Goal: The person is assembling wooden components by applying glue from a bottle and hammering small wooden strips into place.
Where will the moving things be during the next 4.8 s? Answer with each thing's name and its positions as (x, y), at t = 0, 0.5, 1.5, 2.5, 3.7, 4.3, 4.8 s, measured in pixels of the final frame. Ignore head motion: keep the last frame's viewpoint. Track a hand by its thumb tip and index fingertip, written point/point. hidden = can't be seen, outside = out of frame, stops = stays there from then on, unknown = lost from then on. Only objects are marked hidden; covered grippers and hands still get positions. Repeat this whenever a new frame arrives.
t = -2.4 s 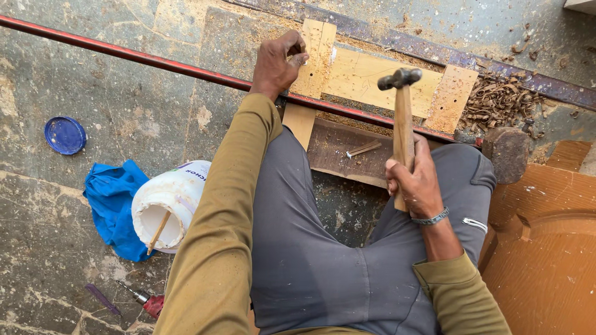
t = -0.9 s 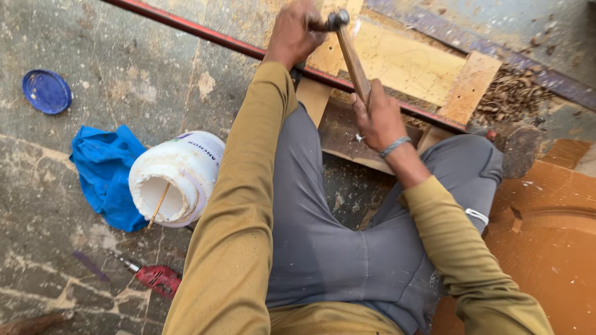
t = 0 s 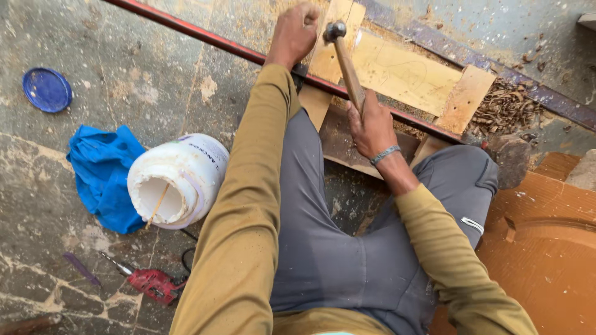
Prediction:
ball-peen hammer with wooden handle: (350, 76) (362, 68) (388, 63) (397, 63) (431, 76) (451, 104) (468, 87)
small wooden peg: (312, 20) (328, 42) (328, 42) (328, 42) (328, 42) (328, 42) hidden
left hand: (315, 18)/(322, 14) outside/(328, 3) outside outside (349, 34)/(329, 30) (379, 136)/(376, 138) (350, 55)/(344, 50)
right hand: (351, 97)/(359, 95) (358, 92)/(366, 96) (374, 103)/(375, 105) (382, 103)/(380, 110) (420, 75)/(414, 96) (470, 79)/(446, 97) (475, 73)/(454, 84)

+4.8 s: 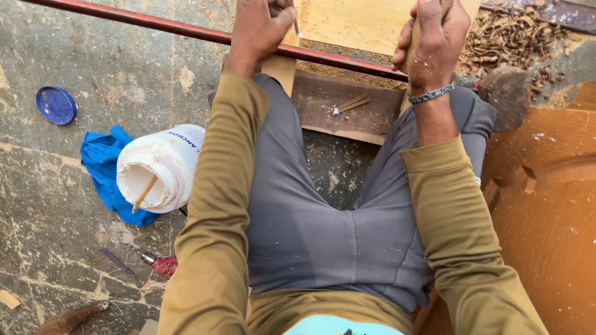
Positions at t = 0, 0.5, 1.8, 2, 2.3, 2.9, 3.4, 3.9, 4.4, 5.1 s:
ball-peen hammer with wooden handle: (430, 14) outside outside (335, 25) (322, 42) (347, 19) (309, 49) (315, 55) (320, 45) outside
small wooden peg: (295, 24) outside (283, 0) outside (281, 10) (284, 9) (267, 5) (277, 9) (278, 3) (291, 17)
left hand: (301, 10)/(294, 6) (291, 5)/outside (296, 4)/outside (293, 2)/outside (289, 7)/outside (280, 8)/outside (262, 13)/outside (262, 16)/outside (269, 8)/outside (246, 12)/outside
right hand: outside/(416, 14) outside/(394, 19) (356, 46)/(365, 66) (331, 68)/(345, 74) (323, 71)/(335, 73) (336, 65)/(343, 71) (311, 78)/(322, 77) (313, 80)/(325, 85) (324, 76)/(337, 63) (366, 23)/(374, 9)

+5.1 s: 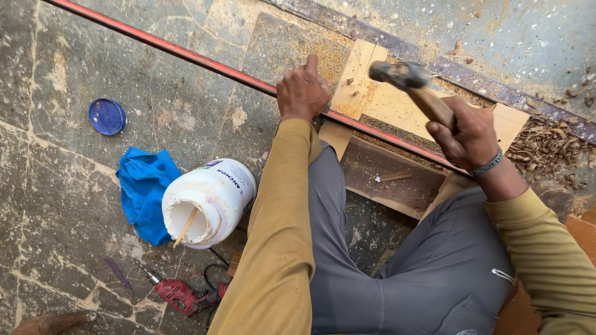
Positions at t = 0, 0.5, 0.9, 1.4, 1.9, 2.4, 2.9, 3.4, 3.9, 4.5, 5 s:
ball-peen hammer with wooden handle: (428, 100) (460, 116) (444, 89) (479, 97) (490, 109) (443, 113) (410, 99) (403, 101) (410, 96) (414, 115) (392, 198)
left hand: (312, 77)/(313, 66) (316, 78)/(315, 70) (315, 76)/(315, 69) (316, 78)/(314, 72) (316, 76)/(314, 68) (313, 77)/(312, 69) (313, 78)/(312, 71) (315, 74)/(314, 67) (313, 75)/(311, 65) (324, 61)/(326, 58) (351, 117)/(388, 91)
right hand: (429, 121)/(437, 109) (442, 125)/(454, 108) (437, 107)/(446, 107) (457, 112)/(463, 98) (450, 110)/(449, 101) (422, 115)/(432, 104) (412, 119)/(428, 104) (416, 109)/(430, 103) (417, 110)/(438, 109) (418, 138)/(431, 142) (394, 220)/(386, 227)

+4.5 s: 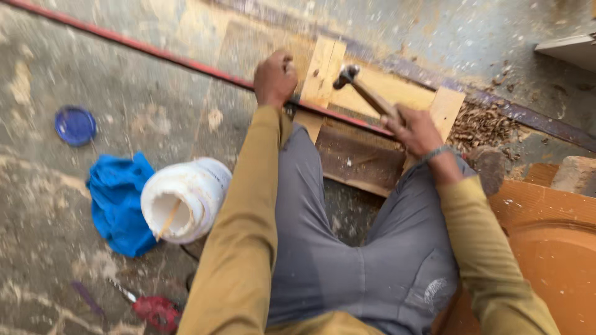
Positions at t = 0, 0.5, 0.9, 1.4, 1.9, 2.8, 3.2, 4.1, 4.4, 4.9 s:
ball-peen hammer with wooden handle: (374, 100) (363, 170) (362, 203) (410, 187) (413, 185) (505, 203) (499, 192) (512, 172) (478, 160) (490, 157)
small wooden peg: hidden hidden hidden hidden hidden (416, 113) (447, 107) (450, 115) stops
left hand: (292, 58)/(293, 57) (320, 92)/(349, 74) (364, 140)/(353, 139) (363, 137)/(362, 138) (357, 147)/(357, 139) (417, 113)/(417, 106) (447, 108)/(451, 103) (446, 119)/(452, 113) stops
right hand: (379, 119)/(391, 123) (367, 189)/(362, 200) (370, 227)/(358, 228) (408, 204)/(389, 208) (412, 200)/(392, 207) (483, 221)/(456, 211) (481, 211)/(453, 203) (490, 194)/(499, 183) (472, 183)/(488, 169) (489, 175)/(495, 171)

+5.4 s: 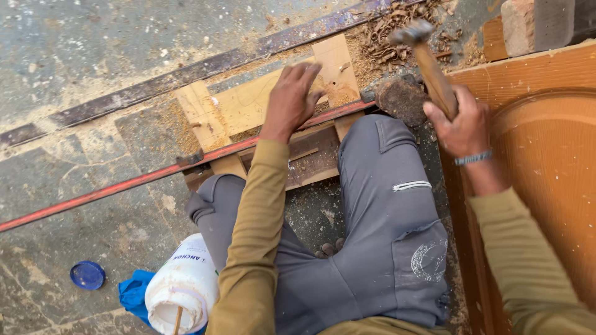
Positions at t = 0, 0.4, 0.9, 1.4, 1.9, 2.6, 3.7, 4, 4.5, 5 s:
ball-peen hammer with wooden handle: (435, 79) hidden hidden hidden (427, 188) (390, 112) (405, 110) (372, 104) (376, 101) (382, 101)
left hand: (325, 93)/(319, 64) (215, 273)/(210, 251) (248, 282)/(263, 265) (248, 263)/(263, 252) (230, 218)/(228, 210) (297, 43)/(281, 50) (295, 49)/(283, 53) (298, 52)/(285, 52) (296, 48)/(289, 63) (297, 55)/(291, 72)
right hand: (425, 104)/(443, 99) (410, 230)/(419, 224) (409, 230)/(418, 224) (410, 233)/(420, 229) (406, 203)/(426, 187) (382, 142)/(389, 126) (392, 138)/(395, 135) (366, 131)/(377, 130) (368, 135)/(375, 134) (373, 140)/(378, 140)

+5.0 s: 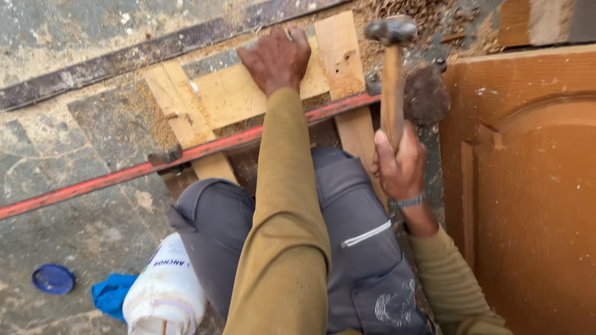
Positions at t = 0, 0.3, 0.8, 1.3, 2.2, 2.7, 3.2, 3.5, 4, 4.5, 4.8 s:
ball-peen hammer with wooden handle: (393, 93) (375, 100) (372, 100) (377, 97) (430, 99) (430, 110) (432, 112) (433, 104) (431, 95) (447, 94) (414, 104)
small wooden peg: (305, 150) (305, 150) (305, 150) (305, 150) (305, 150) (305, 150) (309, 138) (312, 130) (329, 56) (343, 67) (342, 69)
left hand: (293, 31)/(285, 51) (294, 25)/(281, 42) (292, 25)/(280, 44) (291, 29)/(279, 43) (289, 21)/(283, 44) (295, 110)/(290, 98) (305, 134)/(304, 133) (316, 127)/(316, 116) (336, 52)/(327, 45) (348, 65)/(342, 61) (346, 67)/(344, 64)
right hand: (382, 138)/(385, 136) (375, 130)/(387, 130) (368, 126)/(380, 123) (371, 123)/(384, 125) (413, 142)/(413, 145) (415, 143)/(404, 143) (419, 141)/(408, 139) (415, 139)/(405, 137) (414, 141)/(403, 138) (422, 142)/(424, 136) (410, 143)/(414, 139)

